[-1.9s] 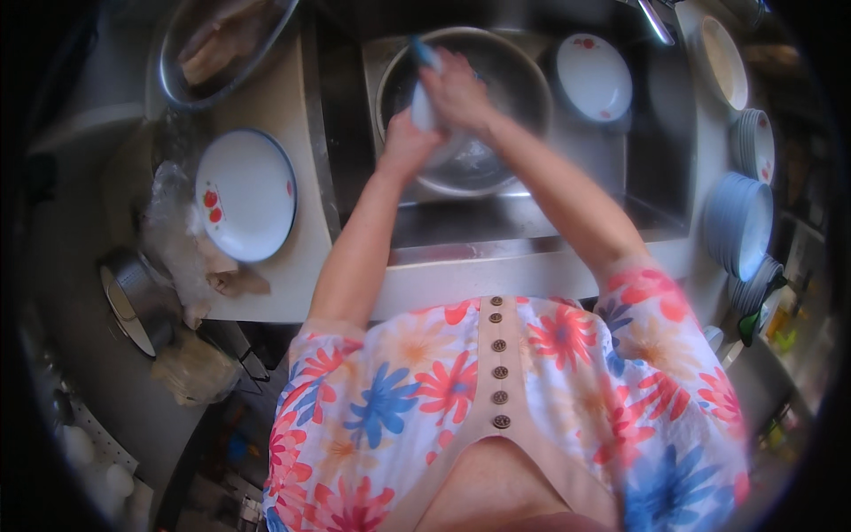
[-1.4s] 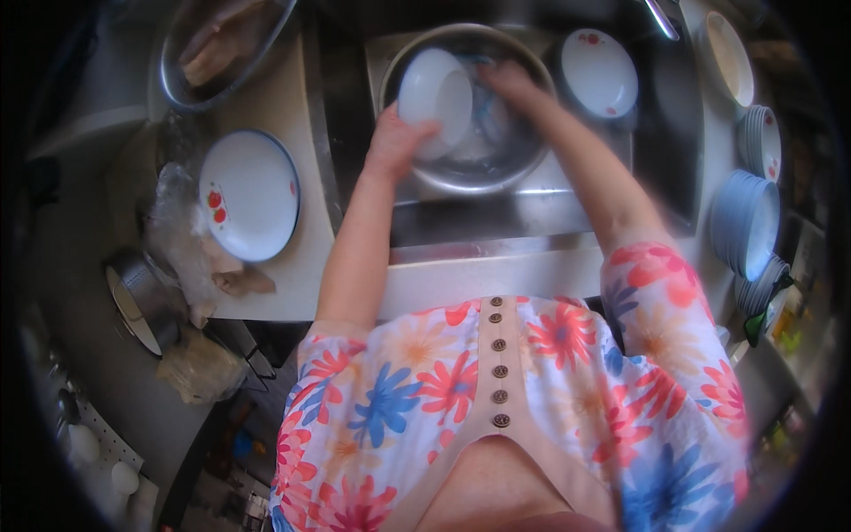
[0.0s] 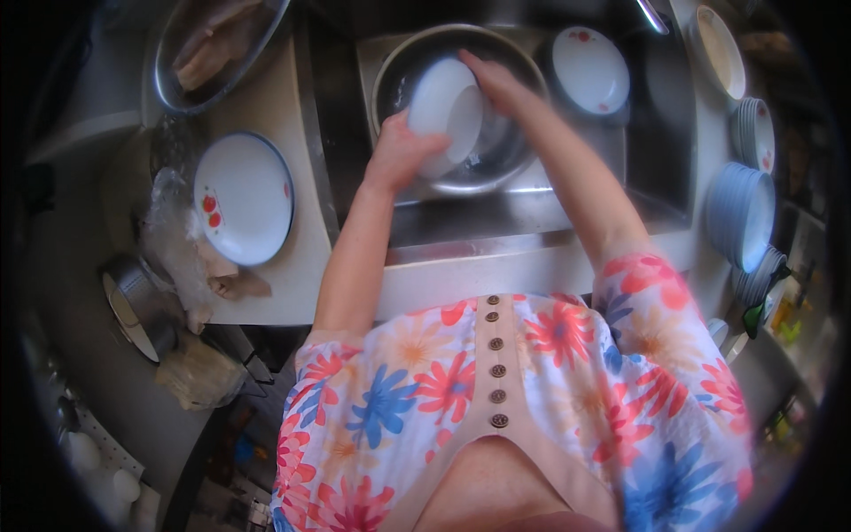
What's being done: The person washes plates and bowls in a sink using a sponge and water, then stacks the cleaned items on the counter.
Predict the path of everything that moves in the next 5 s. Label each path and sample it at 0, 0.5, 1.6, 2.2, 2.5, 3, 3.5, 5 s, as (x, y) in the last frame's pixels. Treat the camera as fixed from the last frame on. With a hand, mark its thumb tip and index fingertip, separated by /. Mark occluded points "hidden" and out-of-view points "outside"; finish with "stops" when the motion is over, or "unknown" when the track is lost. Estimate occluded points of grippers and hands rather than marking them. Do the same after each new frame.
white plate with red fruit pattern: (445, 114) (443, 112) (425, 112) (426, 115) (448, 127) (432, 114) (332, 97) (243, 205)
white plate with red fruit pattern: (590, 70) (590, 70) (590, 70) (590, 70) (590, 70) (590, 70) (590, 70) (443, 98)
blue and white dishcloth: hidden hidden (470, 94) (409, 75) (437, 91) (461, 130) (479, 131) hidden
left hand: (447, 139)/(447, 112) (410, 116)/(416, 91) (431, 126)/(421, 110) (449, 144)/(446, 122) (442, 126)/(434, 107) (422, 103)/(425, 100) (309, 148)/(295, 107) (421, 125)/(409, 111)
right hand: (461, 55)/(453, 72) (477, 44)/(470, 59) (470, 102)/(476, 96) (410, 69)/(412, 55) (442, 67)/(442, 65) (461, 132)/(464, 121) (585, 72)/(589, 83) (511, 106)/(507, 108)

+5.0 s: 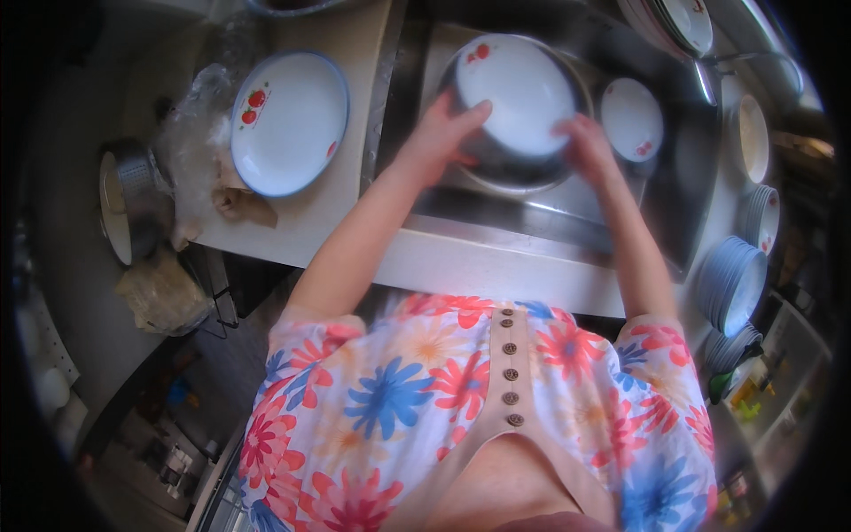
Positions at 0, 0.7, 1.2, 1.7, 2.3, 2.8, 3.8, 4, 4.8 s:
white plate with red fruit pattern: (513, 94) (503, 107) (506, 119) (494, 104) (502, 118) (499, 94) (506, 97) (486, 95) (484, 97)
blue and white dishcloth: hidden (504, 75) (530, 103) (518, 97) (496, 83) (529, 94) (541, 103) (522, 122) (519, 104)
left hand: (488, 110)/(473, 96) (482, 91)/(468, 85) (477, 90)/(476, 92) (466, 83)/(462, 82) (470, 114)/(474, 90) (460, 101)/(465, 70) (485, 131)/(483, 117) (488, 108)/(475, 92) (484, 104)/(478, 85)
right hand: (562, 125)/(557, 126) (504, 73)/(497, 74) (518, 138)/(522, 138) (480, 125)/(477, 118) (497, 94)/(482, 74) (521, 92)/(528, 90) (536, 99)/(546, 91) (522, 135)/(518, 111) (521, 108)/(521, 102)

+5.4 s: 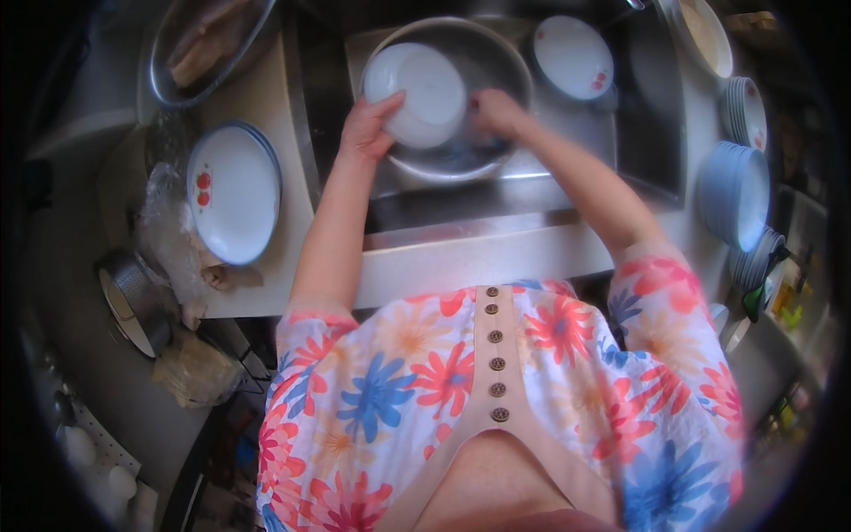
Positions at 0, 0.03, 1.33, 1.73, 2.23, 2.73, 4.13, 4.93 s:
white plate with red fruit pattern: (414, 94) (415, 92) (405, 84) (404, 82) (408, 82) (382, 86) (230, 193) (231, 196)
white plate with red fruit pattern: (573, 57) (573, 57) (573, 57) (573, 57) (573, 57) (573, 57) (538, 56) (401, 93)
blue and white dishcloth: (473, 122) (476, 121) (462, 159) (462, 159) (462, 159) (462, 159) (462, 159) (461, 130)
left hand: (402, 96)/(397, 79) (400, 95)/(395, 78) (333, 92)/(357, 59) (329, 91)/(354, 58) (336, 93)/(359, 59) (313, 105)/(322, 70) (269, 234)/(263, 201) (377, 113)/(358, 76)
right hand: (474, 117)/(468, 111) (477, 114)/(471, 108) (486, 103)/(498, 45) (489, 103)/(498, 39) (494, 104)/(503, 39) (512, 95)/(510, 52) (579, 91)/(573, 89) (466, 110)/(455, 97)

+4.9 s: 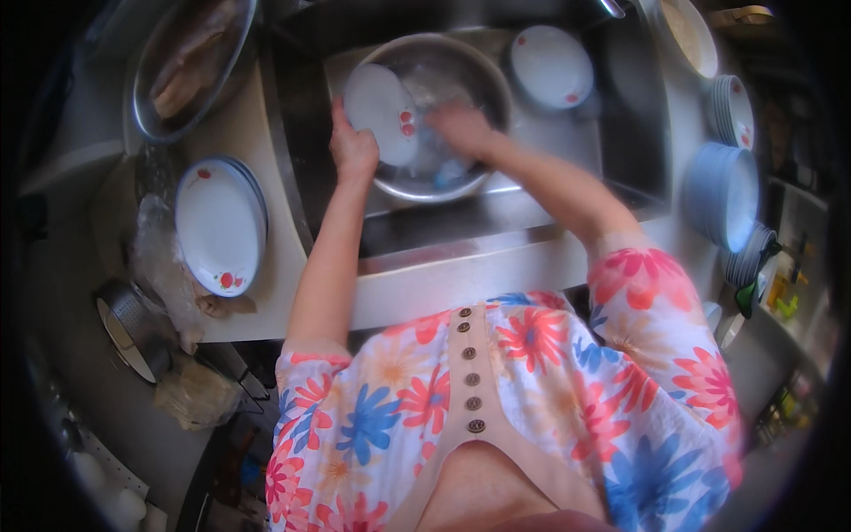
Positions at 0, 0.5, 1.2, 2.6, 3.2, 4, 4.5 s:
white plate with red fruit pattern: (382, 114) (393, 110) (399, 108) (436, 131) (310, 105) (205, 226) (204, 223)
white plate with red fruit pattern: (552, 66) (552, 66) (552, 66) (552, 66) (552, 66) (551, 60) (513, 58)
blue and white dishcloth: (443, 149) (414, 128) (420, 107) (421, 109) (413, 119) stops
left hand: (358, 136)/(338, 99) (366, 105)/(360, 104) (366, 106)/(370, 110) (402, 112)/(397, 106) (267, 114)/(245, 88) (193, 270)/(181, 253) (184, 267)/(175, 253)
right hand: (448, 126)/(437, 113) (390, 115)/(386, 106) (373, 116)/(375, 124) (451, 159)/(453, 157) (555, 90)/(552, 103) (579, 86)/(574, 89) (564, 98)/(561, 99)

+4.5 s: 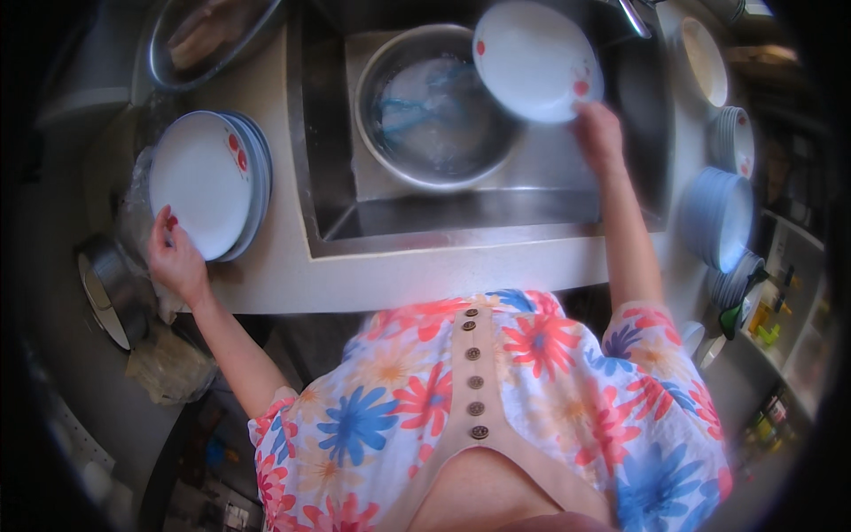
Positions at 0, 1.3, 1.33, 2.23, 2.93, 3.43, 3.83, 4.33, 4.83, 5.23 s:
white plate with red fruit pattern: (536, 61) (406, 95) (405, 96) (434, 111) (438, 117) (432, 122) (440, 118) (399, 106) (393, 112) (397, 113)
blue and white dishcloth: (427, 110) (451, 103) (451, 105) (444, 77) (420, 76) (428, 86) (438, 90) (442, 90) (447, 90) (402, 61)
left hand: (174, 228)/(166, 212) (377, 83)/(367, 72) (376, 84)/(367, 73) (394, 99)/(398, 103) (392, 99)/(400, 104) (393, 115)/(391, 95) (422, 125)/(421, 93) (397, 125)/(396, 112) (404, 118)/(392, 102) (407, 124)/(395, 99)
right hand: (578, 106)/(574, 107) (464, 88)/(467, 85) (466, 84)/(470, 83) (442, 93)/(442, 83) (416, 101)/(424, 90) (453, 104)/(458, 85) (462, 108)/(468, 113) (472, 111)/(465, 104) (453, 89)/(443, 74) (408, 77)/(405, 68)

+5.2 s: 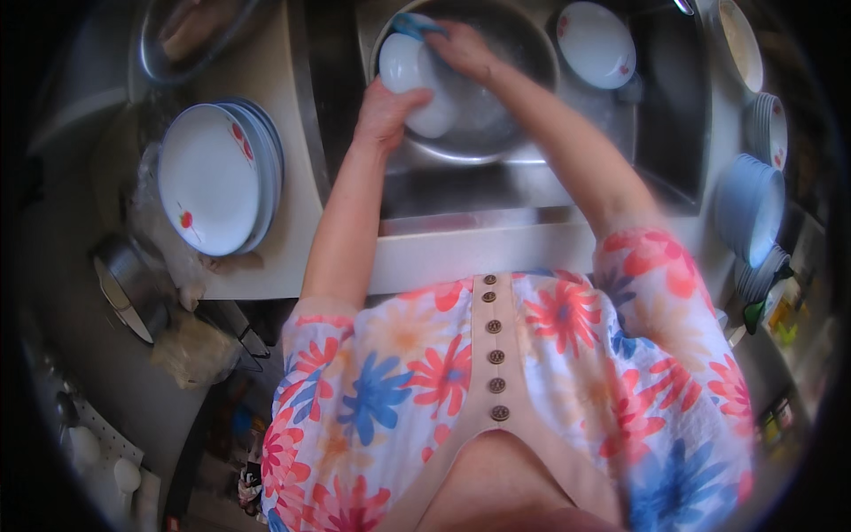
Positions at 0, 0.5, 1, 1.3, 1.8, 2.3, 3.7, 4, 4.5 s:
white plate with red fruit pattern: (418, 84) (424, 83) (434, 77) (440, 77) (445, 70) (446, 69) (167, 187) (194, 183) (197, 179)
white plate with red fruit pattern: (596, 45) (596, 45) (596, 45) (596, 45) (596, 45) (596, 45) (593, 43) (596, 36) (536, 28)
blue and white dishcloth: (420, 28) (460, 105) (441, 46) (483, 51) (511, 93) (498, 109) (478, 86) stops
left hand: (429, 95)/(415, 68) (422, 84)/(412, 66) (439, 94)/(427, 67) (450, 106)/(444, 77) (433, 110)/(469, 86) (414, 70)/(404, 59) (153, 236)/(149, 227) (175, 231)/(168, 220) (177, 234)/(163, 211)
right hand: (428, 44)/(424, 35) (465, 99)/(461, 86) (434, 67)/(433, 57) (460, 27)/(461, 31) (491, 80)/(502, 80) (490, 73)/(500, 69) (584, 72)/(575, 78) (601, 73)/(597, 71) (577, 78)/(574, 81)

